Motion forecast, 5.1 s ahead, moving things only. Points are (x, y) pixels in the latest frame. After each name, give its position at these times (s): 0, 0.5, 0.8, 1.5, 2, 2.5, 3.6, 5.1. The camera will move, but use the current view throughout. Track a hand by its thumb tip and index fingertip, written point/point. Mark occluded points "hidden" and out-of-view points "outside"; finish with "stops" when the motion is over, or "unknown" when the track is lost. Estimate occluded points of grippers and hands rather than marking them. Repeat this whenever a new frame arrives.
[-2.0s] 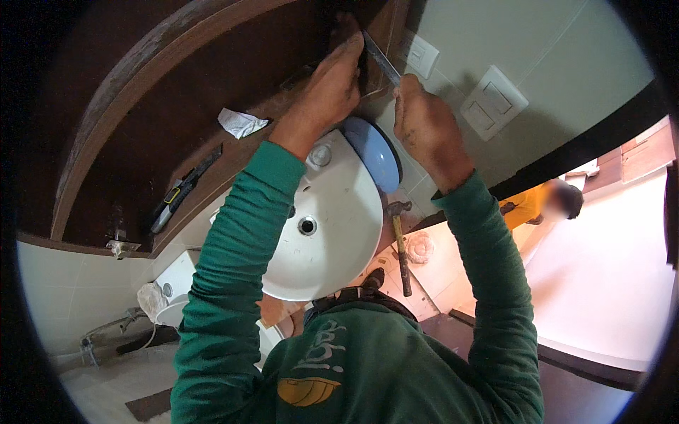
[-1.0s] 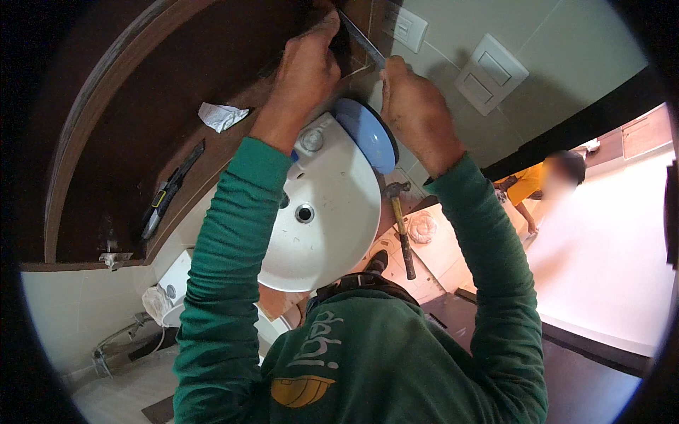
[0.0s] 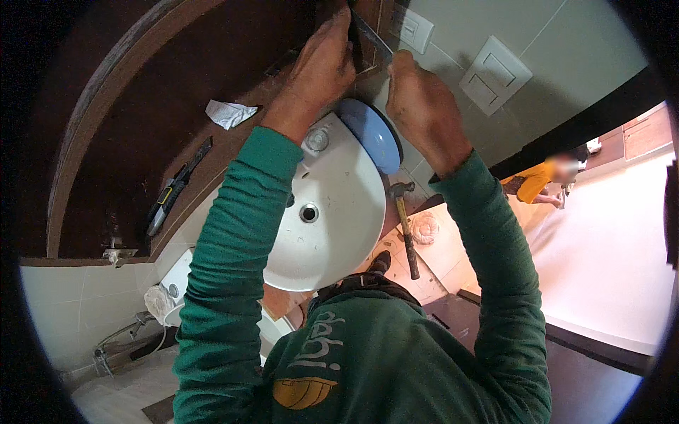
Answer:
long flat metal blade: (383, 49) (380, 60) (390, 49) (383, 56) (378, 68) (465, 113) (386, 88) (380, 92)
left hand: (343, 45)/(345, 7) (350, 52)/(350, 18) (336, 43)/(348, 2) (331, 53)/(341, 15) (333, 77)/(331, 43) (342, 100)/(352, 65) (316, 103)/(346, 49) (316, 111)/(339, 47)
right hand: (394, 83)/(398, 70) (393, 87)/(395, 77) (399, 77)/(403, 71) (392, 84)/(399, 79) (397, 105)/(399, 95) (464, 157)/(467, 143) (393, 113)/(394, 93) (384, 108)/(388, 91)

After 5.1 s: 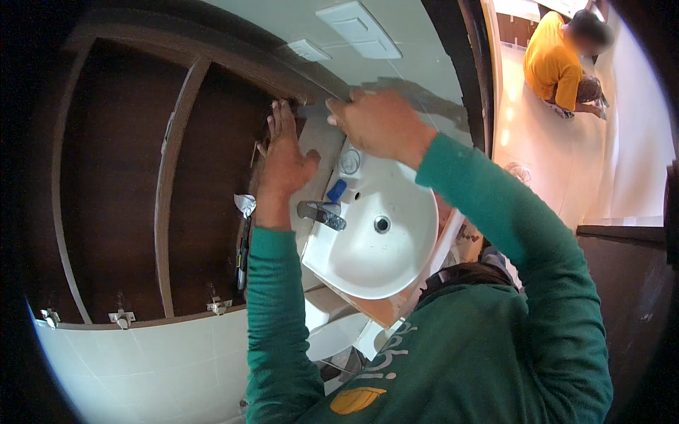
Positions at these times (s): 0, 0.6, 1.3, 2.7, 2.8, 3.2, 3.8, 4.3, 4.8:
long flat metal blade: (327, 110) (262, 56) (305, 83) (284, 67) (289, 75) (301, 79) (286, 68) (295, 67) (293, 76)
left hand: (306, 153)/(283, 103) (260, 88)/(226, 74) (283, 103)/(263, 77) (254, 69)/(233, 74) (261, 73)/(244, 77) (266, 75)/(259, 72) (258, 69)/(242, 70) (280, 72)/(260, 72) (275, 73)/(258, 72)
right hand: (337, 119)/(336, 103) (290, 53)/(288, 38) (321, 86)/(325, 75) (303, 75)/(306, 66) (307, 82)/(312, 73) (320, 92)/(322, 83) (300, 81)/(304, 72) (315, 82)/(321, 73) (311, 88)/(315, 79)

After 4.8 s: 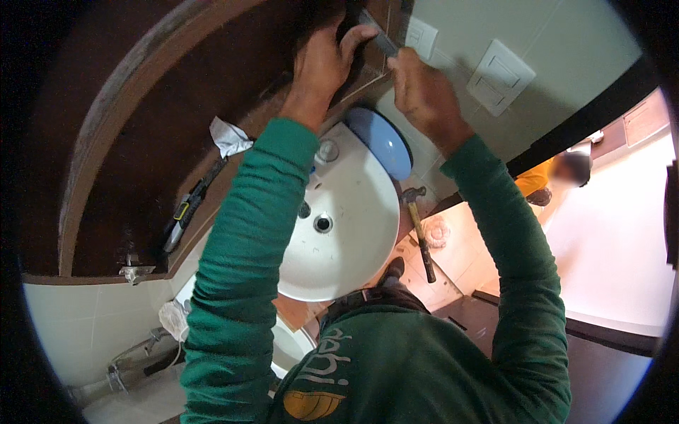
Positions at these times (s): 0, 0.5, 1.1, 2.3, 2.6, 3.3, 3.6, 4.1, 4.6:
long flat metal blade: (384, 41) (386, 37) (390, 32) (377, 54) (397, 61) (521, 145) (504, 146) (428, 86) (415, 66)
left hand: (373, 25)/(341, 7) (366, 15)/(346, 16) (368, 8)/outside (373, 45)/(340, 28) (365, 47)/(334, 38) (437, 132)/(412, 89) (434, 54)/(362, 28) (366, 100)/(340, 48) (406, 84)/(351, 42)
right hand: (390, 65)/(399, 61) (389, 61)/(400, 56) (393, 56)/(404, 50) (387, 81)/(396, 79) (412, 89)/(415, 84) (517, 200)/(514, 190) (508, 203)/(515, 171) (464, 125)/(460, 90) (434, 83)/(434, 54)

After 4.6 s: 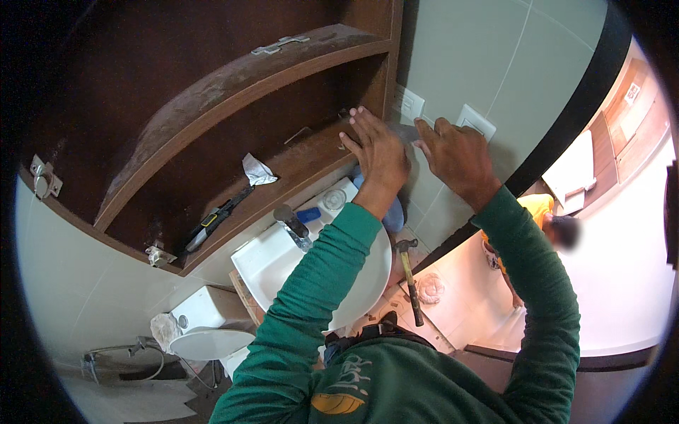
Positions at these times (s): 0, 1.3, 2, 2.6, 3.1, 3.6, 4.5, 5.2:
long flat metal blade: (407, 134) (399, 85) (395, 57) (526, 218) (475, 223) (462, 249) (472, 305) (459, 326)
left hand: (403, 148)/(361, 111) (414, 117)/(363, 79) (404, 104)/(375, 78) (430, 101)/(376, 59) (419, 199)/(408, 169) (381, 154)/(356, 119) (427, 131)/(403, 92) (380, 160)/(348, 135)
right hand: (422, 147)/(423, 124) (419, 92)/(427, 75) (426, 62)/(430, 50) (538, 252)/(545, 240) (490, 253)/(489, 241) (473, 275)/(475, 273) (462, 332)/(460, 336) (454, 323)/(451, 327)

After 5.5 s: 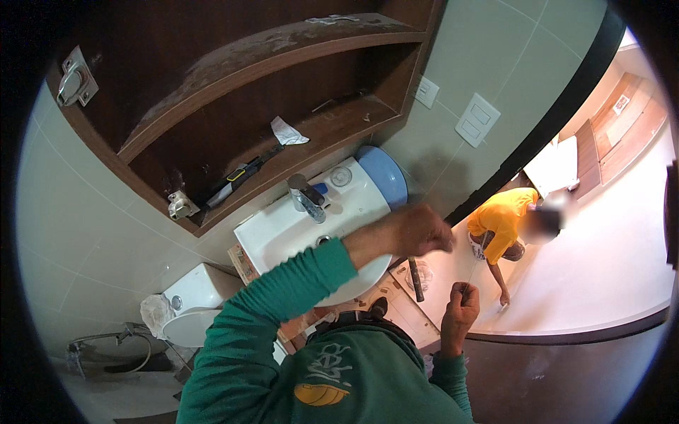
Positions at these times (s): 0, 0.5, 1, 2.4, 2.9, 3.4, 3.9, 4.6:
long flat metal blade: (465, 278) (470, 263) (473, 248) (464, 234) (454, 229) (456, 241) (419, 239) (403, 218)
left hand: (439, 233)/(441, 218) (385, 154)/(356, 118) (391, 166)/(356, 111) (355, 118)/(357, 113) (351, 116)/(356, 113) (350, 118)/(349, 115) (352, 123)/(347, 119) (335, 125)/(340, 117)
right hand: (458, 287)/(454, 290) (455, 282)/(453, 285) (457, 271)/(458, 272) (455, 259)/(457, 259) (448, 257)/(451, 254) (448, 267)/(454, 265) (421, 264)/(427, 254) (405, 235)/(412, 220)

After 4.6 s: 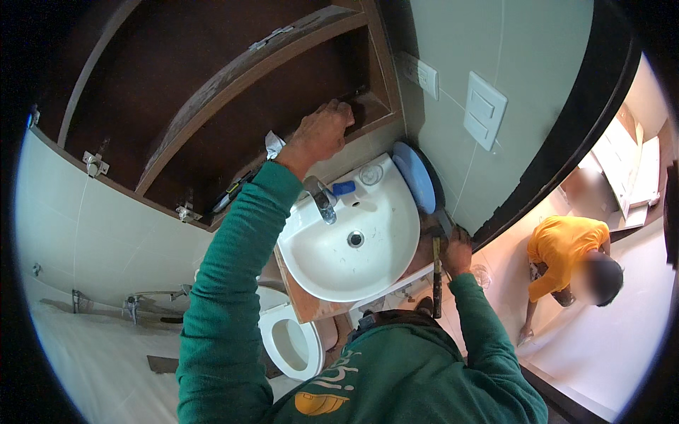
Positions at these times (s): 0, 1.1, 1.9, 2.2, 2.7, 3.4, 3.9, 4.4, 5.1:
black and yellow utility knife: (234, 190) (234, 190) (251, 173) (232, 150) (222, 159) (381, 187) (359, 116) (357, 104) (357, 106)
crumpled white wrapper: (274, 144) (274, 144) (274, 144) (265, 126) (277, 158) stops
left hand: (339, 128)/(347, 118) (291, 299)/(296, 297) (245, 182)/(247, 166) (227, 157)/(230, 142) (228, 167)/(216, 165) (354, 195)/(361, 164) (346, 127)/(348, 101) (345, 113)/(351, 88) (343, 112)/(350, 90)
right hand: (445, 241)/(456, 225) (317, 266)/(307, 254) (373, 270)/(368, 257) (389, 268)/(386, 258) (407, 266)/(403, 256) (403, 190)/(378, 199) (392, 205)/(389, 197) (394, 229)/(395, 221) (389, 232)/(393, 223)

